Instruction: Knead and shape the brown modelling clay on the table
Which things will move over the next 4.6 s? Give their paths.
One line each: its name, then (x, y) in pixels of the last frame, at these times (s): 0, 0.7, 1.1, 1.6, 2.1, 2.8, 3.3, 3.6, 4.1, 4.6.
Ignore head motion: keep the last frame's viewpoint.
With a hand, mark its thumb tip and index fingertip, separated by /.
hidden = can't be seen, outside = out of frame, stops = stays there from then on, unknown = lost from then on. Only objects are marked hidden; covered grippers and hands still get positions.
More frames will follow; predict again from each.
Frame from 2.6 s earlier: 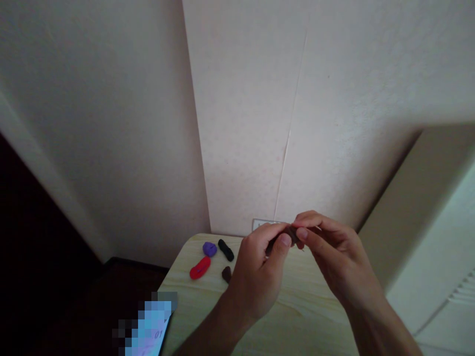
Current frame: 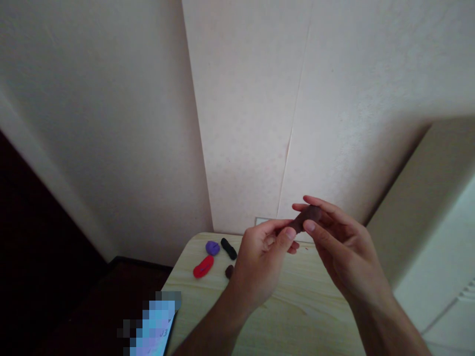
large lump of brown clay: (304, 219) (292, 226) (283, 223) (262, 224) (242, 225) (266, 243) (304, 249) (310, 252) (330, 230) hidden
left hand: (297, 224)/(301, 222) (301, 233)/(303, 228) (281, 217)/(287, 216) (284, 221)/(272, 214) (267, 204)/(257, 232) (265, 206)/(267, 243) (287, 228)/(321, 231) (285, 224)/(314, 220) (329, 293)/(339, 290) (320, 286)/(330, 300)
right hand: (306, 222)/(306, 200) (296, 225)/(298, 203) (287, 231)/(289, 218) (283, 242)/(277, 238) (313, 221)/(303, 222) (310, 211)/(289, 212) (312, 228)/(285, 201) (286, 228)/(278, 245) (322, 207)/(319, 212) (293, 211)/(310, 243)

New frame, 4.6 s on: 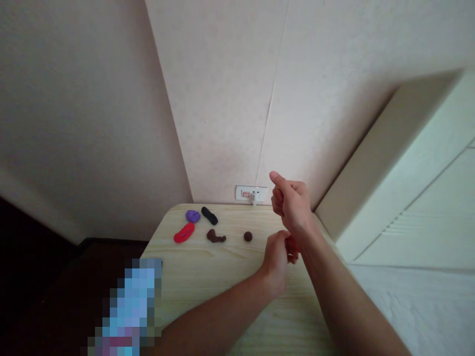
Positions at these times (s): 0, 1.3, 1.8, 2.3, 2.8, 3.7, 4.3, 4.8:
large lump of brown clay: hidden hidden (267, 234) (266, 233) (275, 226) (274, 232) hidden hidden
small curved strip of brown clay: (215, 237) (215, 237) (215, 237) (222, 232) (229, 226) (233, 224) stops
left hand: (290, 236)/(297, 245) (245, 222)/(252, 234) (249, 229)/(255, 243) (223, 227)/(230, 217) (227, 227)/(230, 231) (238, 220)/(240, 227) (238, 220)/(233, 235) (237, 216)/(235, 234)

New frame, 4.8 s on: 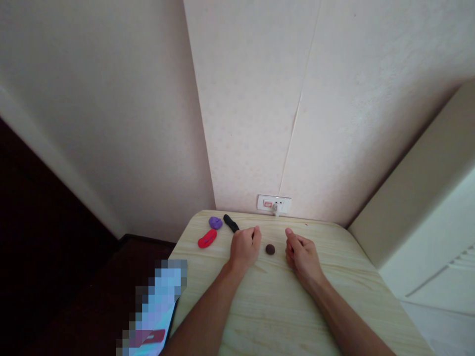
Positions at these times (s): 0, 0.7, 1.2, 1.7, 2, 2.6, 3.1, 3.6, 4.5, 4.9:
left hand: (258, 225)/(256, 244) (257, 232)/(259, 234) (251, 233)/(261, 226) (256, 243)/(263, 241) (255, 239)/(261, 238) (254, 237)/(261, 235) (256, 234)/(262, 235) (259, 234)/(264, 235) (296, 255)/(297, 244) (294, 252)/(296, 246)
right hand: (286, 228)/(291, 250) (284, 229)/(288, 250) (283, 230)/(287, 251) (283, 235)/(281, 237) (286, 239)/(284, 235) (283, 233)/(283, 234) (287, 236)/(282, 236) (285, 230)/(289, 243) (294, 229)/(286, 245) (290, 230)/(283, 249)

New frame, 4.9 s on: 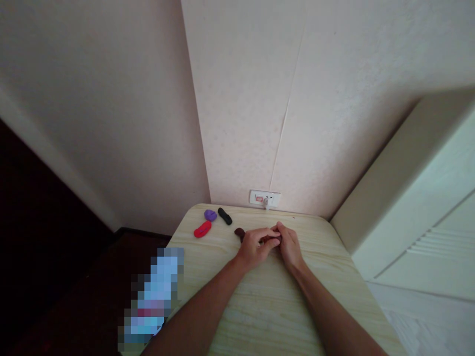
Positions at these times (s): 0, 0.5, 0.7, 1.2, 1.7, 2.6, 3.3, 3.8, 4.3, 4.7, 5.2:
large lump of brown clay: (275, 237) (279, 241) (279, 241) (277, 238) (274, 234) (274, 238) (275, 235) (273, 233) (266, 229) stops
left hand: (279, 240)/(281, 236) (281, 238)/(282, 234) (281, 239)/(282, 235) (284, 244)/(282, 234) (273, 231)/(277, 226) (274, 234)/(275, 233) (272, 229)/(271, 228) (270, 228)/(272, 226) (268, 229)/(267, 228) stops
right hand: (276, 221)/(271, 238) (277, 223)/(269, 235) (277, 223)/(269, 236) (277, 222)/(270, 236) (276, 223)/(271, 241) (273, 225)/(269, 237) (275, 224)/(269, 230) (275, 226)/(270, 230) (268, 228)/(265, 227) stops

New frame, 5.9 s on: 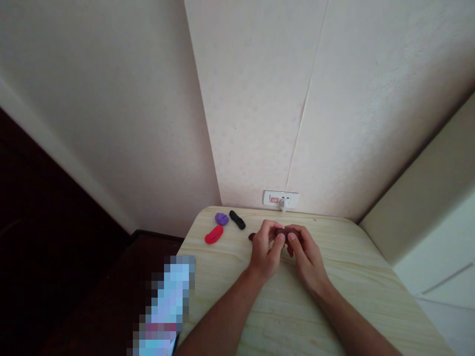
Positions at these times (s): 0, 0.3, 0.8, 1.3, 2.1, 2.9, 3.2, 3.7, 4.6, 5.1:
left hand: (284, 233)/(281, 228) (283, 229)/(279, 222) (285, 231)/(281, 217) (286, 232)/(290, 230) (287, 235)/(291, 228) (285, 233)/(288, 225) (286, 235)/(287, 228) (285, 233)/(286, 227) (285, 232)/(288, 232) (287, 233)/(289, 240)
right hand: (290, 235)/(285, 230) (286, 237)/(290, 228) (283, 239)/(291, 223) (282, 240)/(282, 219) (283, 243)/(284, 221) (284, 240)/(286, 218) (284, 242)/(286, 220) (282, 245)/(282, 217) stops

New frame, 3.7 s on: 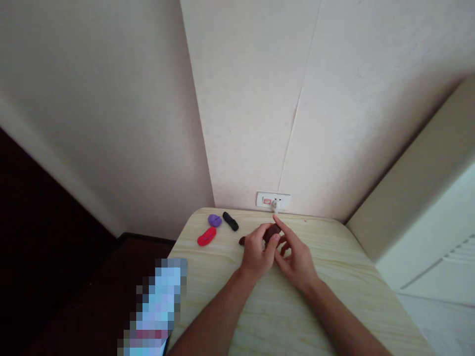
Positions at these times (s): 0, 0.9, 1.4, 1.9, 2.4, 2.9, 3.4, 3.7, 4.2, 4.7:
left hand: (277, 234)/(277, 228) (276, 232)/(279, 233) (278, 233)/(280, 241) (276, 232)/(279, 235) stops

